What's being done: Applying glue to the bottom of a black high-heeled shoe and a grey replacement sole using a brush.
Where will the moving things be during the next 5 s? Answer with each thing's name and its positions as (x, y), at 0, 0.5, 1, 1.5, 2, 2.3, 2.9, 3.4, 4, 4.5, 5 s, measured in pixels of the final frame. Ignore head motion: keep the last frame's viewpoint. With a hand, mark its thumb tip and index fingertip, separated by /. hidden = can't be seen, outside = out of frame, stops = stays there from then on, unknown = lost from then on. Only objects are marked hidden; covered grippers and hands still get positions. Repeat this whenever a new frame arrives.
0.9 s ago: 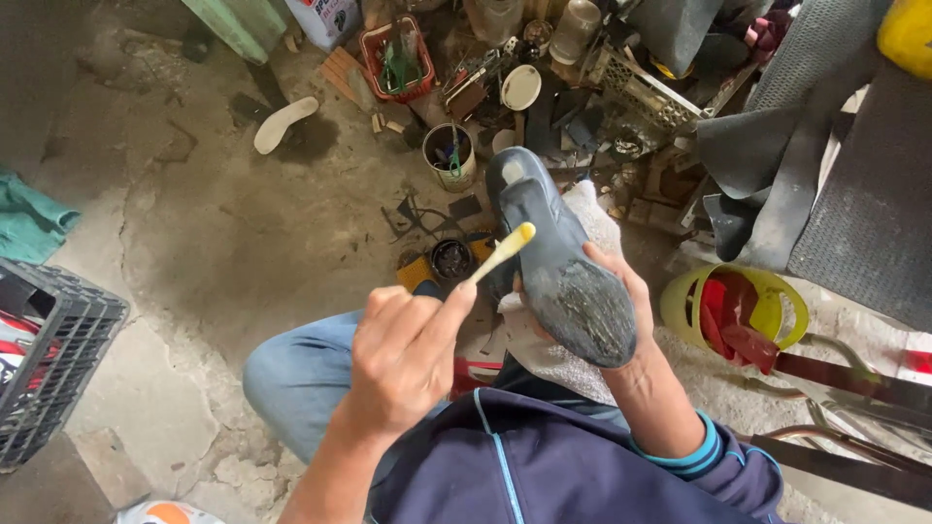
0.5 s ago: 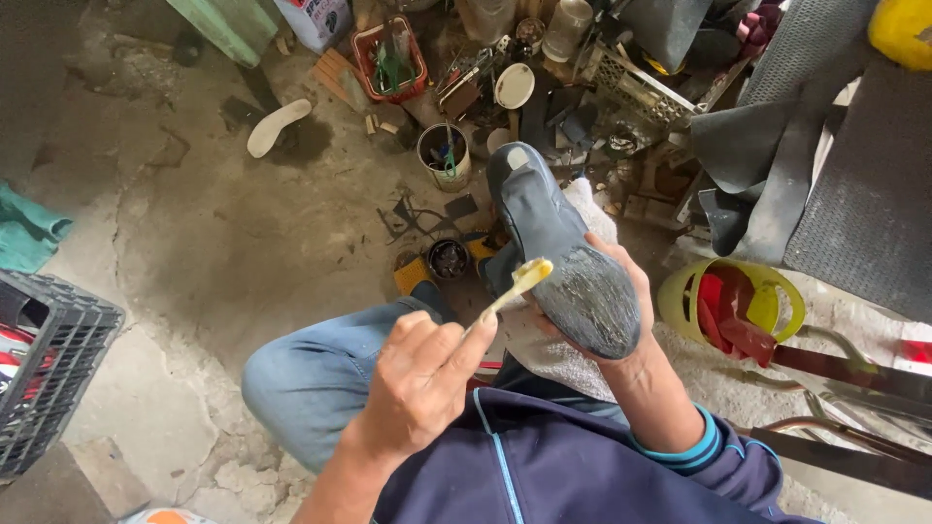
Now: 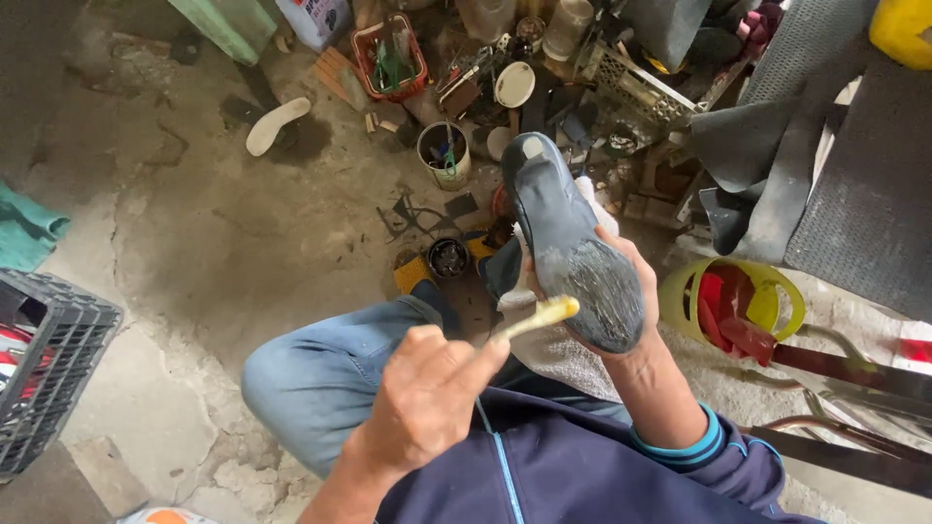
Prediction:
black high-heeled shoe: (571, 245) (564, 243) (561, 243) (569, 235) (566, 224) (567, 213) (564, 207) (565, 211) (519, 261) (533, 251) (548, 153)
yellowish glue toothbrush: (530, 322) (528, 270) (544, 291) (522, 263) (539, 288) (534, 286) (559, 343) (560, 348) (534, 317) (470, 255) (402, 277)
left hand: (472, 360)/(497, 333) (492, 333)/(508, 307) (508, 338)/(533, 317) (482, 306)/(492, 288) (508, 337)/(524, 315) (501, 337)/(519, 313) (512, 379)/(526, 356) (524, 395)/(535, 372) (493, 337)/(502, 318) (444, 309)/(449, 290) (395, 291)/(397, 292)
right hand: (600, 228)/(546, 216) (586, 220)/(538, 214) (590, 194)/(548, 219) (599, 207)/(543, 206) (598, 206)/(552, 196) (601, 199)/(539, 189) (594, 188)/(546, 183) (592, 194)/(559, 197) (535, 249)/(510, 264) (557, 234)/(513, 245) (563, 128)/(555, 152)

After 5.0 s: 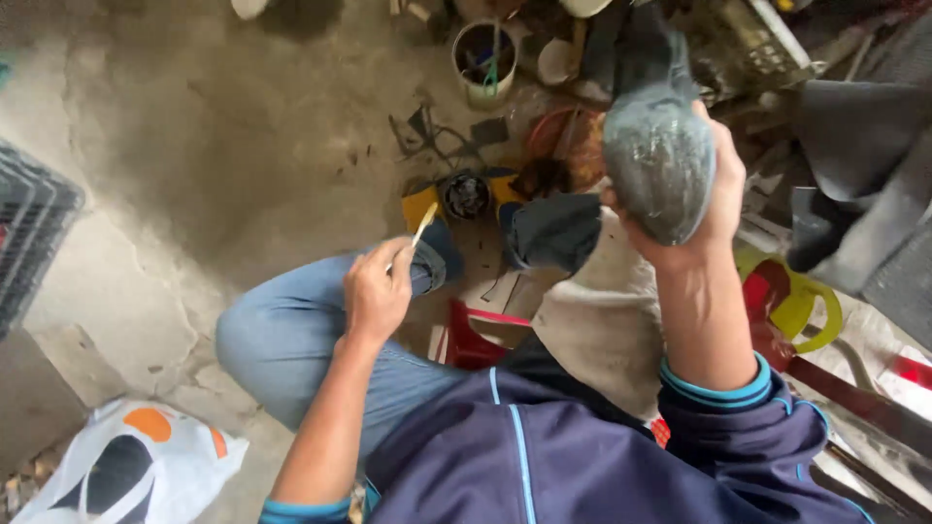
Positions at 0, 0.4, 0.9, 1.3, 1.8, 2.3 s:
black high-heeled shoe: (655, 131) (626, 87) (618, 99) (610, 94) (613, 107) (599, 204)
yellowish glue toothbrush: (419, 231) (463, 205) (470, 206) (460, 198) (420, 220) (461, 340)
left hand: (410, 247)/(412, 247) (453, 221)/(454, 232) (467, 221)/(469, 216) (455, 217)/(458, 217) (406, 239)/(411, 231) (410, 372)/(430, 349)
right hand: (693, 102)/(662, 129) (663, 75)/(607, 82) (659, 86)/(616, 87) (647, 77)/(588, 94) (648, 84)/(604, 103) (646, 191)/(557, 187)

